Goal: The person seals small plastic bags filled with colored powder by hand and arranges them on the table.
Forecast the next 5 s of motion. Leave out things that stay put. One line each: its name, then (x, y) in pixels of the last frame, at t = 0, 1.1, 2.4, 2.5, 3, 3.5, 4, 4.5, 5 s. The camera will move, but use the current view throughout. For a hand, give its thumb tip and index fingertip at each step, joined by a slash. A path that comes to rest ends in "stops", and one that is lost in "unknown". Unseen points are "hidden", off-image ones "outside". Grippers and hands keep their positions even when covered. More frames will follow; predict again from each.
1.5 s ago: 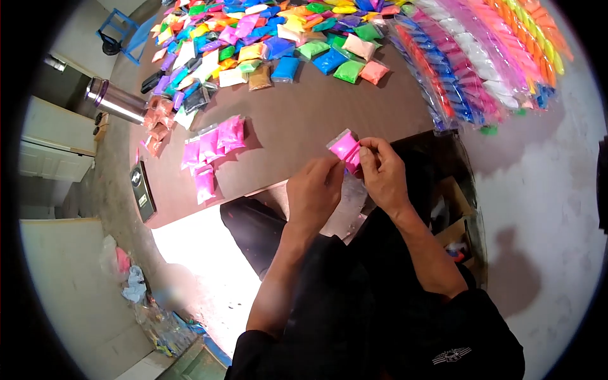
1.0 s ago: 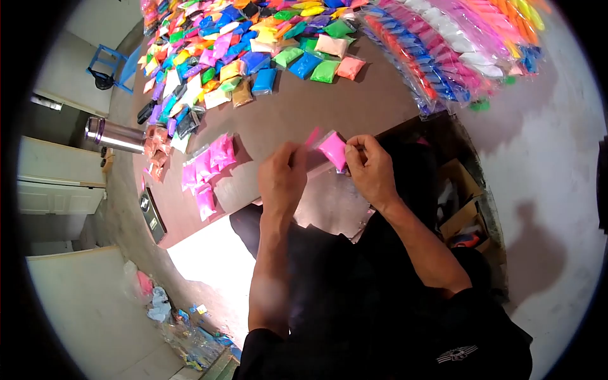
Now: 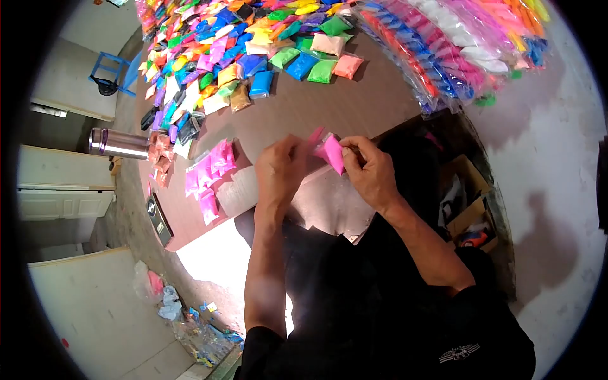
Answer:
pink powder bag: (332, 152) (257, 194) (223, 197) stops
thin pink plastic tool: (314, 138) (171, 206) (174, 201) (174, 200) (174, 201) (180, 196) (180, 197) (179, 199) (181, 204)
crumpled pink powder bag: (219, 49) (219, 49) (219, 49) (219, 49) (219, 49) (219, 49) (215, 47) (249, 101) (284, 158)
left hand: (304, 146)/(300, 149) (172, 215)/(179, 217) (175, 209)/(178, 210) (175, 209)/(178, 210) (175, 208)/(177, 210) (178, 207)/(179, 209) (178, 206)/(180, 209) (176, 207)/(181, 210) (176, 215)/(180, 216)
right hand: (345, 149)/(345, 143) (258, 209)/(253, 189) (225, 208)/(214, 200) (226, 209)/(216, 199) (240, 176)/(230, 166) (224, 66)/(221, 58) (207, 52)/(206, 43) (242, 88)/(246, 90) (282, 151)/(282, 145)

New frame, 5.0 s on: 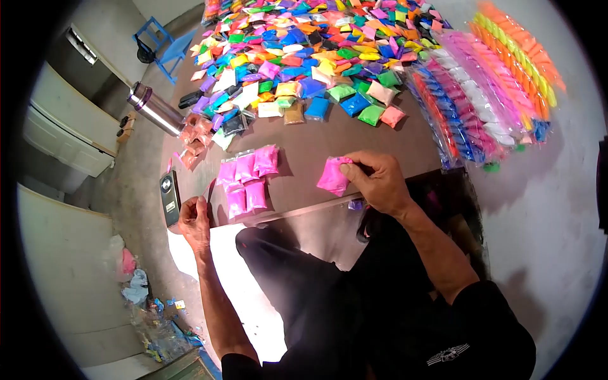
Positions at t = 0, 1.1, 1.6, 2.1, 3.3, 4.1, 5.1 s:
crumpled pink powder bag: (334, 176) (370, 197) (376, 201) (383, 205) (378, 208) (373, 213) (156, 329)
left hand: (200, 198)/(202, 201) (208, 202)/(205, 199) (208, 202)/(205, 199) (208, 202)/(207, 200) (210, 203)/(205, 201) (198, 209)/(196, 206) (175, 331)/(184, 328)
right hand: (344, 168)/(342, 164) (373, 197)/(373, 186) (380, 194)/(375, 195) (388, 200)/(383, 199) (382, 206)/(377, 203) (375, 212)/(371, 199) (315, 240)/(315, 241)

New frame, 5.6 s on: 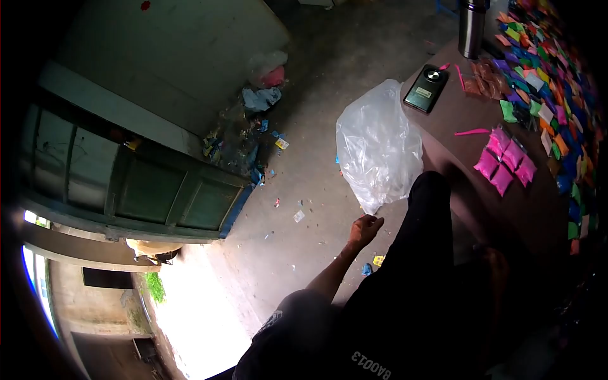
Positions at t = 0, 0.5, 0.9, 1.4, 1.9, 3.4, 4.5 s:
pink powder bag: (561, 115) (561, 115) (561, 115) (561, 115) (561, 115) (564, 110) (531, 245)
left hand: (382, 218)/(377, 222) (396, 200)/(394, 203) (448, 210)/(444, 208) (464, 234)/(459, 233) (467, 237)/(463, 236) (466, 227)/(463, 225) (534, 251)/(523, 250)
right hand: (494, 251)/(487, 251) (518, 259)/(518, 254) (564, 226)/(566, 222) (578, 208)/(580, 206) (588, 212)/(590, 210) (566, 113)/(570, 113) (534, 254)/(532, 248)

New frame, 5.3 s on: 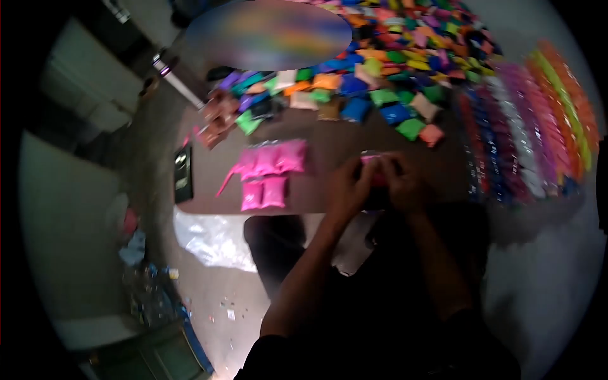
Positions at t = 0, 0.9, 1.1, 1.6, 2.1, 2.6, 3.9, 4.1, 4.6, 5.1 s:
left hand: (371, 161)/(368, 164) (368, 160)/(368, 168) (373, 162)/(369, 175) (374, 164)/(366, 179) (368, 166)/(363, 181) (366, 166)/(361, 174) (363, 163)/(363, 172) (373, 163)/(372, 165) (378, 172)/(372, 178) (372, 175)/(369, 175)

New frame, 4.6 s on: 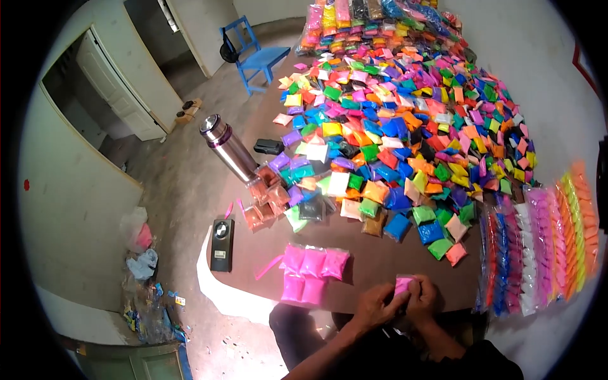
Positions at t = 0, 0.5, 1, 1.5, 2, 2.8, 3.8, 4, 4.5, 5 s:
pink powder bag: (404, 288) (402, 286) (373, 318) (330, 347) (329, 352) (335, 349) (337, 348) (334, 348) (335, 350) (336, 354)
left hand: (405, 294)/(399, 294) (400, 298)/(397, 293) (374, 329)/(375, 324) (330, 351)/(333, 345) (320, 352)/(324, 352) (331, 353)/(336, 352) (332, 356)/(338, 358) (330, 355)/(333, 355) (329, 354)/(330, 351) (326, 352)/(326, 350)
right hand: (413, 282)/(411, 280) (411, 281)/(408, 278) (384, 310)/(382, 305) (337, 341)/(334, 339) (330, 349)/(327, 346) (337, 343)/(333, 341) (338, 343)/(333, 341) (338, 345)/(332, 342) (336, 346)/(331, 345) (335, 351)/(331, 350)

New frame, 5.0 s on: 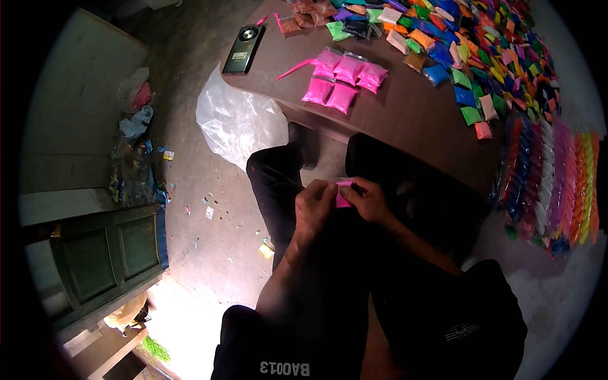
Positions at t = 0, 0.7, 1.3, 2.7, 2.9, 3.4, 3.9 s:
pink powder bag: (344, 194) (340, 191) (339, 192) (339, 198) (328, 193) (303, 198) (291, 206)
left hand: (334, 186)/(332, 187) (333, 187)/(333, 186) (331, 186)/(332, 186) (325, 191)/(327, 193) (317, 193)/(321, 190) (296, 201)/(304, 200) (280, 207)/(287, 205)
right hand: (343, 190)/(338, 189) (341, 189)/(338, 186) (341, 196)/(336, 191) (340, 196)/(339, 193) (331, 190)/(331, 187) (309, 194)/(307, 194) (292, 196)/(292, 194)

